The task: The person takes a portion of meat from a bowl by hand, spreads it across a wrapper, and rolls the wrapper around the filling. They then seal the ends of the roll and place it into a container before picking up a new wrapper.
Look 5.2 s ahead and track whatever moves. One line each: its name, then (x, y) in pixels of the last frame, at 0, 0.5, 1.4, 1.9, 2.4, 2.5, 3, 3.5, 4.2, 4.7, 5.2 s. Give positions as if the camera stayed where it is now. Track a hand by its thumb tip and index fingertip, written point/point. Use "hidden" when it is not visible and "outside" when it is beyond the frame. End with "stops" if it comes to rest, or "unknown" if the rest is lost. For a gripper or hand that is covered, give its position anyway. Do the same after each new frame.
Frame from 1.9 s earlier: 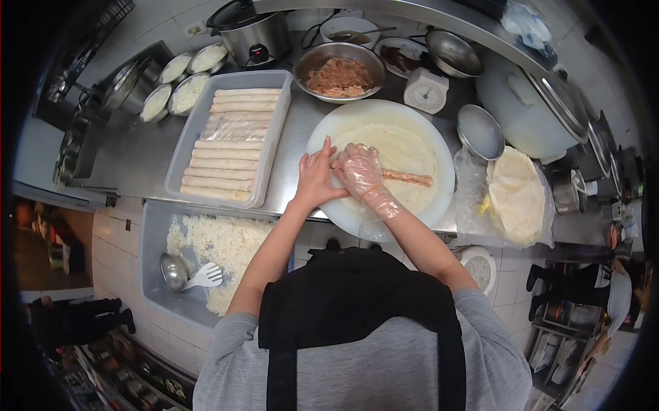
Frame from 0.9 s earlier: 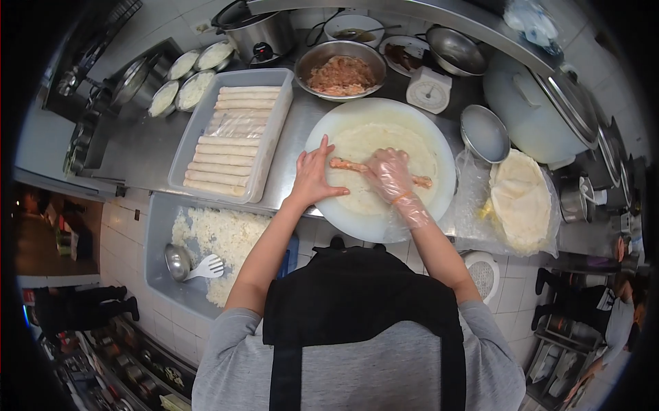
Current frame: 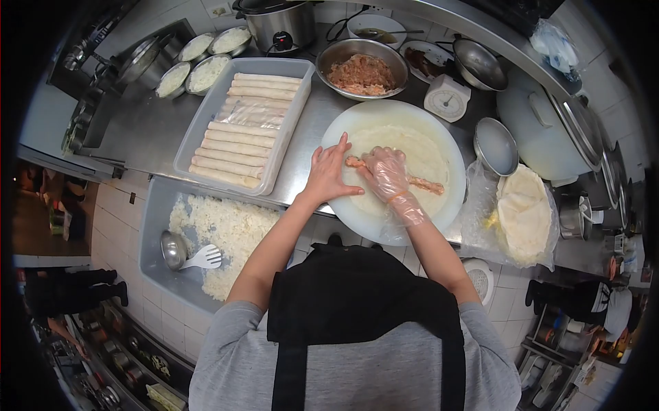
left hand: (360, 194)/(343, 133) (355, 188)/(336, 129) (355, 188)/(338, 129) (354, 189)/(338, 129) (354, 188)/(338, 128) (355, 185)/(340, 130) (381, 211)/(382, 206) (401, 144)/(402, 133) (388, 176)/(393, 158) (410, 181)/(413, 167) (432, 188)/(431, 176)
right hand: (363, 170)/(365, 161) (359, 167)/(366, 162) (419, 190)/(424, 178) (421, 197)/(426, 179) (439, 195)/(445, 180) (436, 199)/(443, 182) (440, 204)/(460, 175) (434, 166)/(438, 160) (409, 177)/(414, 165) (430, 166)/(434, 168) (427, 144)/(429, 149)

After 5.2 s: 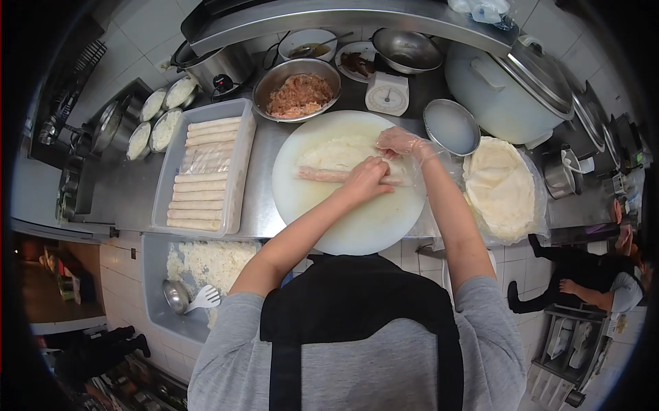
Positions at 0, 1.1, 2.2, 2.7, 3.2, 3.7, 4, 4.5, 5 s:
left hand: (388, 189)/(384, 177) (330, 184)/(325, 169) (324, 188)/(323, 176) (338, 188)/(336, 177) (349, 189)/(348, 177) (360, 191)/(359, 179) (372, 192)/(367, 180) (388, 193)/(383, 179) (406, 196)/(399, 181)
right hand: (375, 145)/(379, 150) (343, 138)/(351, 145) (343, 140)/(352, 145) (344, 140)/(351, 144) (346, 136)/(352, 143) (354, 134)/(358, 141) stops

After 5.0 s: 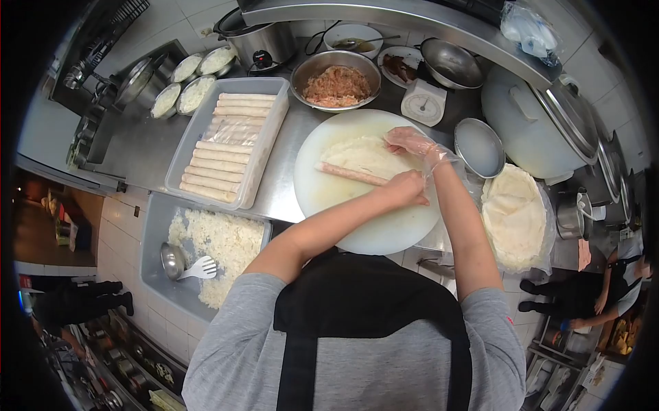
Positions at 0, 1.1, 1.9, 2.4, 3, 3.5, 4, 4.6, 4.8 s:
spring roll wrapper: (369, 174) (366, 178) (371, 170) (371, 160) (375, 155) (366, 189) (373, 192) stops
left hand: (424, 206)/(420, 190) (342, 182)/(341, 169) (365, 192)/(379, 169) (369, 179)/(381, 164) (367, 158)/(381, 152) (372, 216)/(380, 191) (377, 224)/(382, 190) (378, 229)/(380, 194) (378, 231)/(379, 194)
right hand: (386, 136)/(387, 143) (390, 193)/(395, 179) (407, 176)/(411, 172) (397, 171)/(395, 164) (398, 160)/(396, 155) (392, 198)/(389, 192) (471, 161)/(482, 155) (401, 185)/(413, 179) (402, 192)/(414, 183)

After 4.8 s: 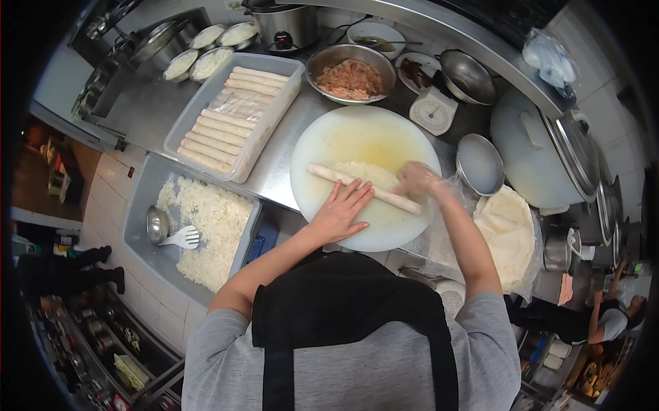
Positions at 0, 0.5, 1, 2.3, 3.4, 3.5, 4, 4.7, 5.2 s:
spring roll wrapper: (364, 188) (365, 188) (365, 188) (361, 186) (359, 185) (358, 186) (357, 187) (366, 178) (372, 168)
right hand: (396, 193)/(409, 186) (392, 190)/(405, 182) (475, 169)/(487, 168) (385, 183)/(397, 177) (343, 172)/(351, 161) (354, 175)/(358, 162) (357, 165)/(368, 154) (389, 192)/(393, 185) (390, 183)/(391, 176)

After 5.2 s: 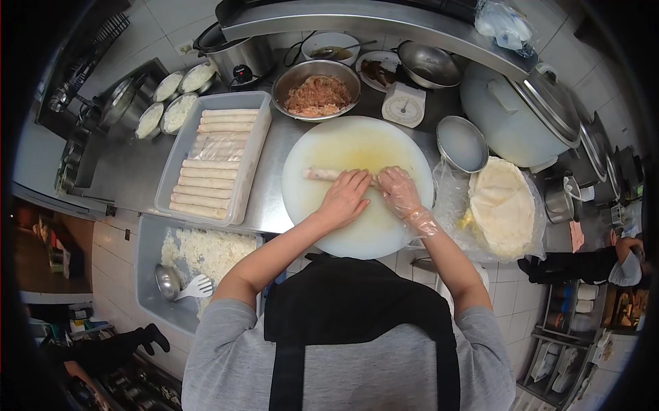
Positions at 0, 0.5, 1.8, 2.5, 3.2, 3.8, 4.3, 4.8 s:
spring roll wrapper: (360, 178) (360, 165) (374, 156) (406, 174) (412, 156) (402, 154) (407, 165) (411, 171)
left hand: (367, 203)/(370, 177) (364, 177)/(370, 160) (415, 165)/(412, 149) (442, 164)/(442, 164) (448, 141)/(441, 119) (441, 154)/(420, 156) (430, 169)/(433, 161) (442, 180)/(433, 180)
right hand: (381, 187)/(381, 180) (379, 168)/(382, 166) (431, 202)/(435, 184) (421, 153)/(429, 148) (414, 169)/(412, 155) (439, 171)/(439, 148) (412, 170)/(416, 152) (424, 179)/(423, 159)

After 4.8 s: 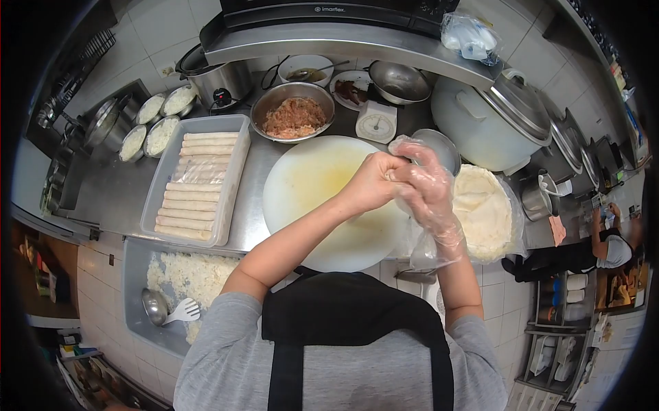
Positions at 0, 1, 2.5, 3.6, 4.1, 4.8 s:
spring roll wrapper: (383, 183) (380, 189) (352, 164) (347, 188) (346, 207) (345, 179)
left hand: (413, 189)/(405, 190) (411, 187)/(416, 184) (369, 159)/(365, 166) (376, 176)/(375, 160) (373, 179)/(366, 191) (369, 183)/(367, 183)
right hand: (395, 189)/(393, 171) (421, 186)/(402, 168) (360, 207)/(357, 182) (366, 175)/(364, 156) (363, 199)/(348, 191) (362, 192)/(359, 168)

